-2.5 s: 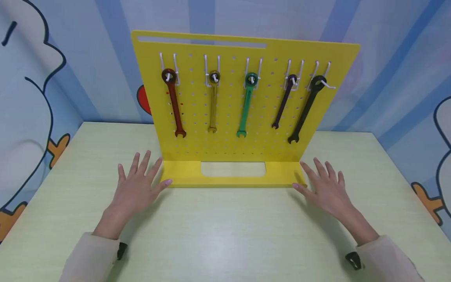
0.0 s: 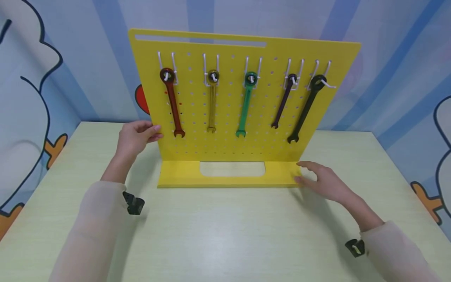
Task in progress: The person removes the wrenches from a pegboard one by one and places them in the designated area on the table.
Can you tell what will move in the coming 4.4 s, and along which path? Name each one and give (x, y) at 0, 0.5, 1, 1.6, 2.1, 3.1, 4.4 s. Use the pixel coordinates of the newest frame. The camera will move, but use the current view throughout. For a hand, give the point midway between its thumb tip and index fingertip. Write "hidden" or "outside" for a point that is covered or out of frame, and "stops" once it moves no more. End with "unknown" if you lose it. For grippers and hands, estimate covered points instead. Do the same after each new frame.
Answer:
large black wrench: (306, 110) (306, 110) (306, 110) (306, 110) (306, 112) (311, 119) (319, 123)
right hand: (290, 168) (296, 142) (302, 120) (301, 115) (299, 117) (302, 122) (308, 125)

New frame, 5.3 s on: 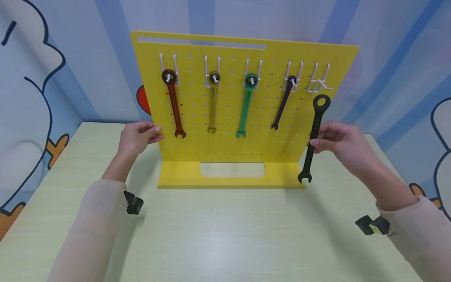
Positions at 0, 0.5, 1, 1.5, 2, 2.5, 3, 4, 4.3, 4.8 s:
large black wrench: (313, 139) (289, 160) (263, 180) (244, 190) (231, 195) (215, 202) (201, 213) (181, 231) stops
right hand: (305, 141) (283, 157) (259, 173) (241, 182) (230, 186) (214, 192) (203, 202) (184, 217) stops

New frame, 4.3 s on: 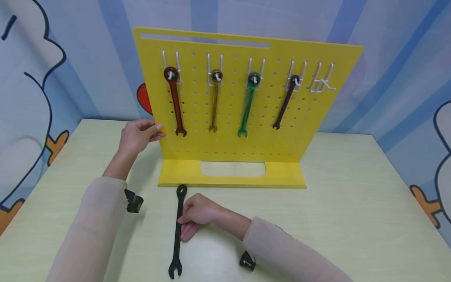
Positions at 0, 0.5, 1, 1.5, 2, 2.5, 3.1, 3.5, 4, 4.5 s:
right hand: (183, 216) (185, 216) (189, 210) (196, 204) (202, 198) (212, 189) (227, 179) (238, 168) (255, 152) (270, 138)

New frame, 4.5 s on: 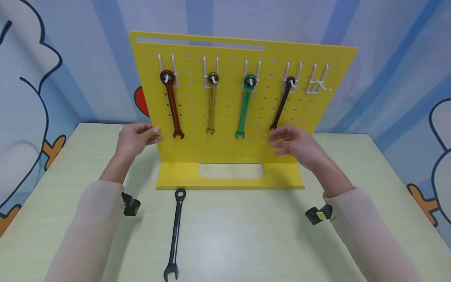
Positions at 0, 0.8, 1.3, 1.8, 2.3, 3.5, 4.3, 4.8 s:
small purple wrench: (282, 104) (282, 104) (282, 104) (280, 106) (282, 110) (286, 115) (288, 118) (290, 119)
right hand: (268, 139) (278, 123) (278, 115) (277, 114) (278, 114) (280, 119) (283, 121) (284, 123)

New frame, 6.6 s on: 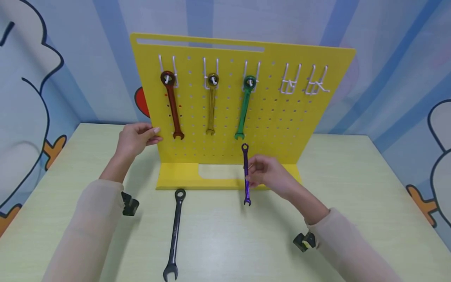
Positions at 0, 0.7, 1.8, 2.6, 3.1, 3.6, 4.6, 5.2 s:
small purple wrench: (247, 175) (231, 192) (215, 209) (206, 219) (204, 219) stops
right hand: (244, 171) (230, 186) (215, 203) (207, 212) (205, 212) (204, 211) (205, 210) (206, 208)

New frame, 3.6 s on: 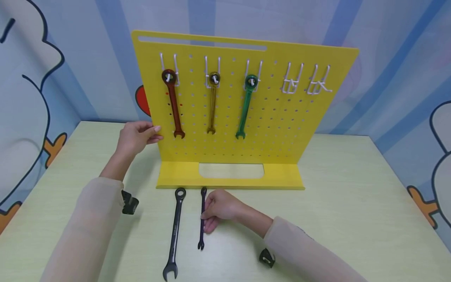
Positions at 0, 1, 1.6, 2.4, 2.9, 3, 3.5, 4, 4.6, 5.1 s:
right hand: (204, 210) (205, 210) (207, 207) (212, 198) (220, 178) (222, 175) (229, 157) (235, 146) (245, 131) (248, 122)

